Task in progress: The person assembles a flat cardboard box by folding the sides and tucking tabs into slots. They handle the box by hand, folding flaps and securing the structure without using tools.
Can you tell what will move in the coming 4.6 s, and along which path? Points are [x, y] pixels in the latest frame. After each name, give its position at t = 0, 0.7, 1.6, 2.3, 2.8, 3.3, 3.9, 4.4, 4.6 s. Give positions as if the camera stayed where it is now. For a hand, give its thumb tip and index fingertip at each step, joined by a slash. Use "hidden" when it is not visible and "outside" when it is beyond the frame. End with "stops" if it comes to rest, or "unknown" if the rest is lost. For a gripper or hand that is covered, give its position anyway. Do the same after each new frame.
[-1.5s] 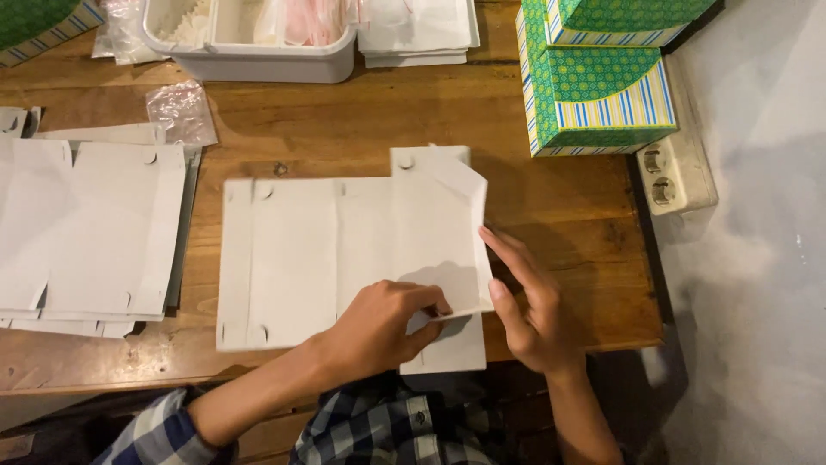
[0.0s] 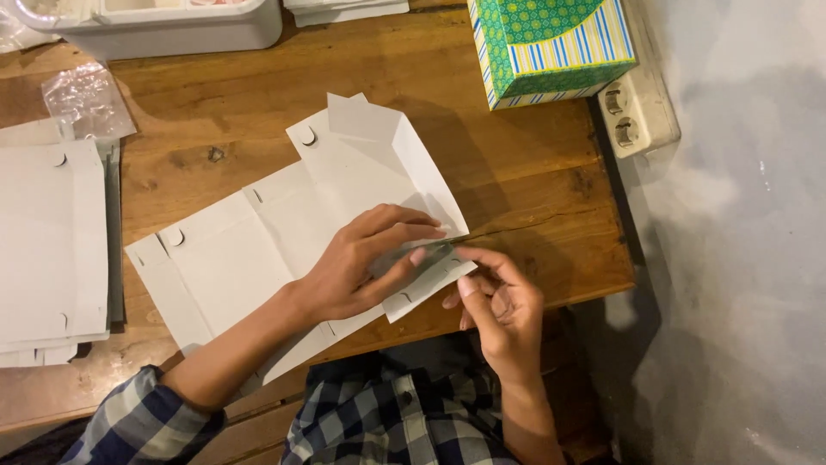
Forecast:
white cardboard box blank: [303, 243] [304, 234] stops
left hand: [424, 257]/[445, 236] [419, 262]/[438, 250] [426, 273]/[444, 248] [422, 279]/[448, 254] [424, 279]/[450, 256] [418, 264]/[442, 243] [416, 263]/[437, 244] [419, 282]/[440, 258] [422, 287]/[438, 263]
right hand: [463, 281]/[458, 250] [465, 269]/[474, 238] [461, 265]/[476, 234] [461, 262]/[479, 229] [466, 264]/[481, 236] [475, 270]/[483, 234] [474, 283]/[481, 244] [469, 290]/[470, 258] [466, 289]/[464, 261]

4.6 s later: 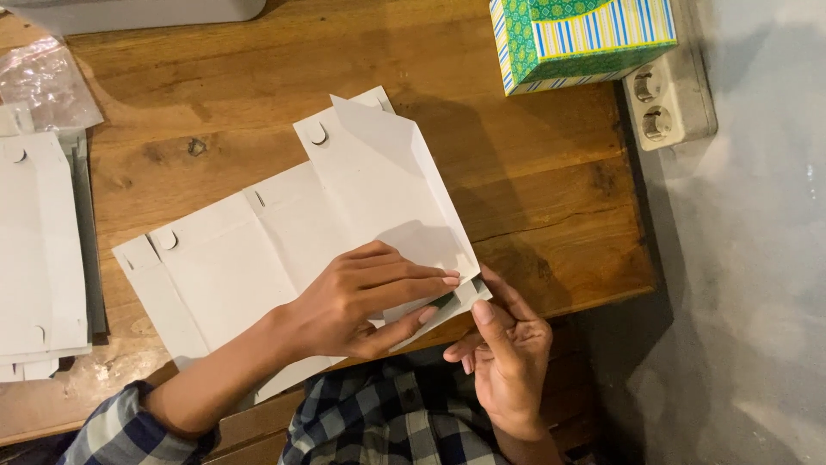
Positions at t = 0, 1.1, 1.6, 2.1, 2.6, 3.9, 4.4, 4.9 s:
white cardboard box blank: [305, 242] [312, 248] [309, 247] [311, 252] [312, 250] [328, 257] [411, 200] [364, 165]
left hand: [434, 311]/[452, 286] [441, 360]/[464, 305] [437, 317]/[461, 302] [445, 331]/[456, 300] [467, 289]/[465, 296] [446, 336]/[472, 321] [415, 345]/[437, 333] [218, 225]/[231, 212]
right hand: [478, 304]/[475, 269] [484, 311]/[488, 294] [485, 306]/[500, 290] [479, 297]/[487, 289] [476, 294]/[483, 293] unknown

